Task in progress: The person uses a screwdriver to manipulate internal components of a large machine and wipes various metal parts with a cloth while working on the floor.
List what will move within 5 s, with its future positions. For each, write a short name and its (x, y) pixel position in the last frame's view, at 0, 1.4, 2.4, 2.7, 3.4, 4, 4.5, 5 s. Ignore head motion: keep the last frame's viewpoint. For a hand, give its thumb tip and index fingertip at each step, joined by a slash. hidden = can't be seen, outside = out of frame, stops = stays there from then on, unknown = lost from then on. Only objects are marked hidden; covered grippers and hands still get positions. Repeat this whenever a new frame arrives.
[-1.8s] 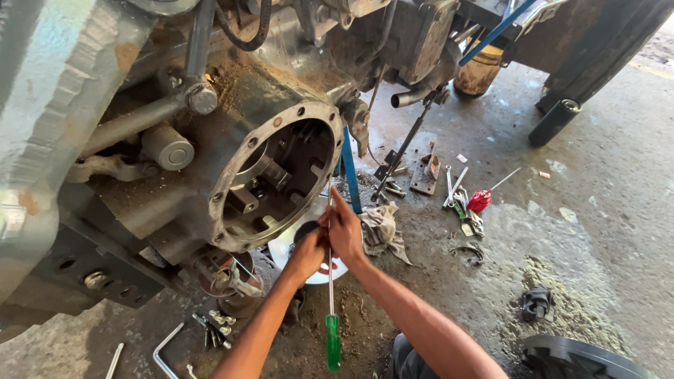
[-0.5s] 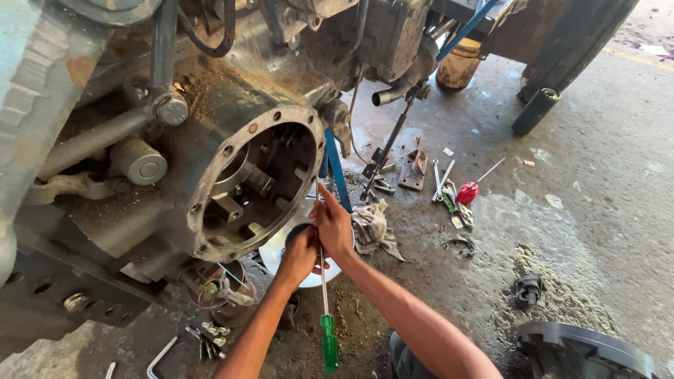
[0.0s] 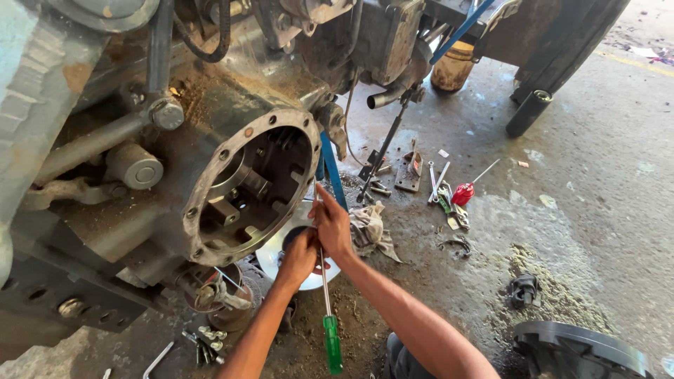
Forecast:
long green-handled screwdriver: (324, 282) (334, 266) (370, 271) outside outside outside outside outside
left hand: (317, 238)/(325, 238) (311, 260)/(311, 263) (323, 262)/(326, 260) (326, 281)/(329, 276) (353, 288)/(352, 280) (336, 294)/(338, 289) (359, 303)/(361, 298) (419, 287)/(419, 279)
right hand: (319, 207)/(318, 184) (310, 223)/(322, 191) (351, 224)/(342, 216) (516, 273)/(519, 254) outside outside outside (567, 300)/(589, 287)

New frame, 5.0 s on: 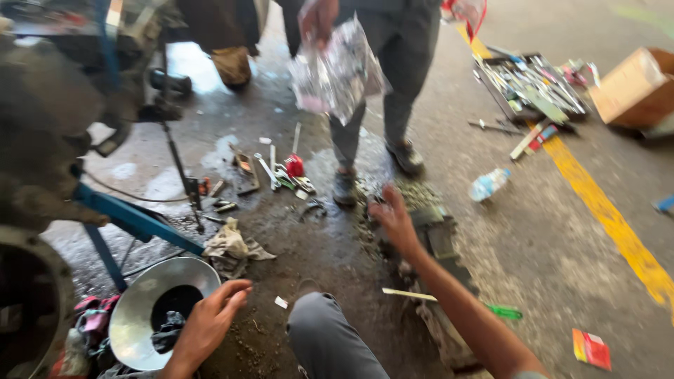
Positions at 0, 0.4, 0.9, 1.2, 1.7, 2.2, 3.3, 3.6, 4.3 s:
clear plastic bag: (337, 74) (318, 97) (263, 255) (129, 93) outside stops
pink patterned cloth bundle: (321, 86) (308, 110) (232, 236) (159, 300) (165, 308) (158, 336) (153, 329) (153, 310) (154, 372)
left hand: (242, 294)/(246, 284) (289, 164)/(260, 131) (193, 242)/(198, 232) (125, 336)/(130, 322) (131, 350)/(129, 326) (115, 359)/(119, 339) (103, 378)/(112, 363) outside outside
right hand: (376, 208)/(387, 186) (343, 105)/(341, 98) (273, 236)/(268, 232) (157, 82)/(152, 72) (142, 284)/(131, 265) (121, 317)/(134, 327) (144, 322)/(166, 288) (158, 289)/(158, 280) outside/(142, 352)

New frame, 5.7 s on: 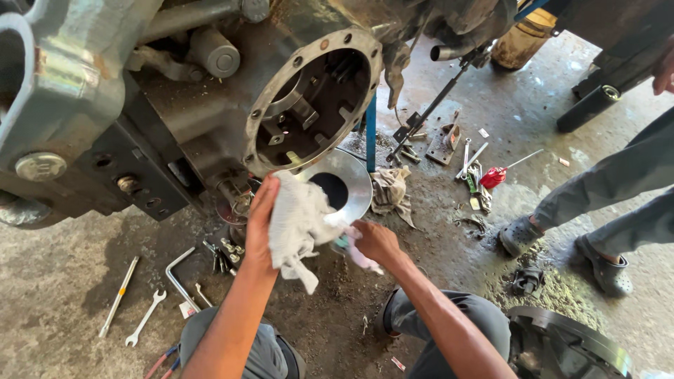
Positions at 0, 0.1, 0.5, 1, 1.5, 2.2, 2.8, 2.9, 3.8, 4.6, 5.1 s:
pink patterned cloth bundle: (358, 251) (366, 248) (398, 219) outside hidden hidden hidden hidden hidden hidden hidden
light grey wiping cloth: (298, 224) (284, 225) (323, 249) (334, 233) (355, 250) (396, 203) (340, 211) (351, 210) (361, 263) (330, 263) (293, 305)
left hand: (274, 182)/(281, 173) (265, 184)/(277, 174) (329, 197)/(332, 202) (349, 211)/(351, 191) (371, 234)/(381, 200) (343, 216)/(340, 202) (328, 208)/(334, 203) (350, 218)/(352, 203) (335, 238)/(342, 212) (307, 230)/(336, 209) (362, 247)/(361, 217)
right hand: (361, 242)/(350, 224) (374, 241)/(361, 224) (409, 205)/(418, 192) outside (372, 237)/(363, 231) (418, 188)/(426, 163) (335, 251)/(341, 224) (338, 249)/(348, 218) (357, 283)/(354, 254) (320, 318)/(319, 297) (303, 326)/(300, 312)

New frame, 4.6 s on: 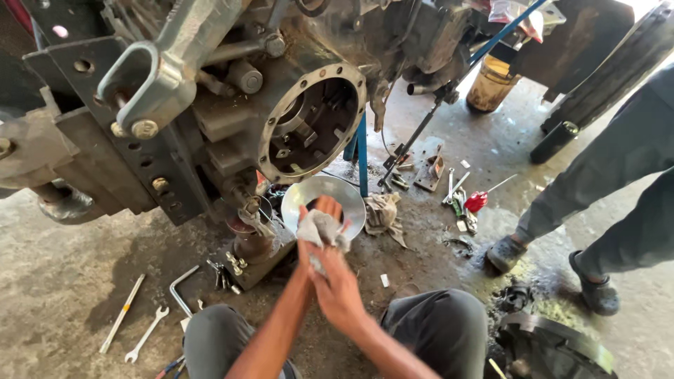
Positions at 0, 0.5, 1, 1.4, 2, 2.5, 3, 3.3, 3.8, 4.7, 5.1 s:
light grey wiping cloth: (322, 233) (292, 268) (258, 281) (363, 217) (349, 196) (338, 195) (330, 144) (309, 115) (295, 118) (288, 131) (285, 136)
left hand: (303, 211)/(328, 196) (353, 234)/(351, 207) (334, 196)/(346, 199) (350, 212)/(359, 203) (331, 189)/(339, 180) (295, 171)/(298, 163) (321, 152)/(317, 140) (302, 135)/(299, 128) (299, 135)/(297, 132) (296, 137)/(295, 127) (293, 139)/(297, 131)
right hand: (314, 270)/(313, 250) (299, 287)/(297, 275) (272, 295)/(267, 284) (375, 200)/(362, 187) (355, 173)/(347, 172) (375, 188)/(372, 195) (339, 147)/(337, 133) (315, 103)/(308, 90) (295, 125)/(294, 119) (289, 117)/(290, 113) (288, 92)/(281, 92)

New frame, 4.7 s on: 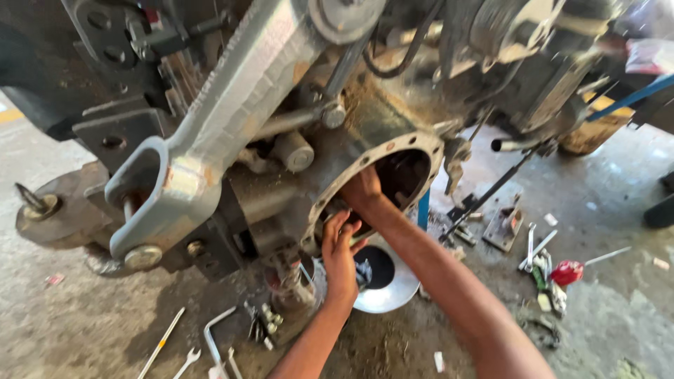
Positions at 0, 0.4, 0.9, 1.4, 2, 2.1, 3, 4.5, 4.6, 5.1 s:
light grey wiping cloth: (338, 201) (333, 205) (387, 232) (395, 250) (379, 180) (370, 181) (368, 189) (356, 210) stops
left hand: (346, 228)/(347, 213) (342, 228)/(348, 217) (355, 225)/(363, 213) (360, 235)/(359, 246) (355, 238)/(352, 220) (355, 237)/(352, 220) (359, 238)/(365, 225) (358, 249)/(369, 246) stops
right hand: (341, 186)/(343, 179) (344, 158)/(336, 158) (409, 226)/(395, 210) (436, 223)/(420, 223) (346, 208)/(341, 185) (341, 206)/(336, 186) (357, 211)/(361, 184) (321, 228)/(339, 209) stops

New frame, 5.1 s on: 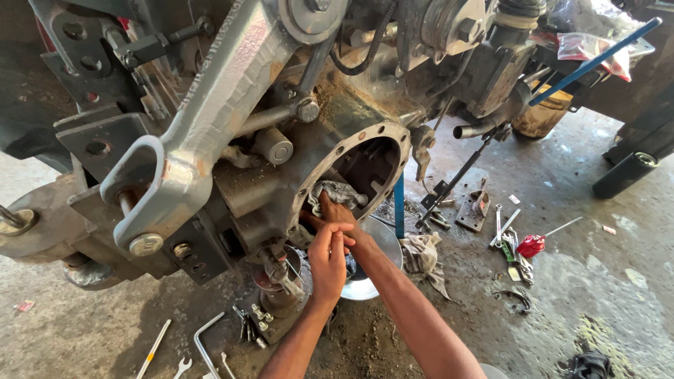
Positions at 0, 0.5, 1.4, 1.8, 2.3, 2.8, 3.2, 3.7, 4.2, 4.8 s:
long green-handled screwdriver: hidden hidden hidden outside outside outside (579, 373) (520, 314) (480, 275) (444, 234)
light grey wiping cloth: (335, 195) (333, 193) (390, 260) (401, 259) (393, 297) (457, 319) (387, 281) (430, 270) (417, 232) (394, 198)
left hand: (339, 230)/(350, 229) (340, 228)/(350, 227) (365, 252)/(367, 245) (364, 246)/(372, 247) (392, 262)/(392, 254) (449, 284)/(458, 265) (385, 257)/(394, 242) (433, 249)/(437, 249) (409, 235)/(410, 224) (393, 229)/(402, 207)
right hand: (304, 217)/(323, 202) (307, 205)/(320, 193) (406, 227)/(387, 229) (429, 227)/(423, 224) (539, 337)/(526, 318) outside (525, 350)/(529, 343) unknown

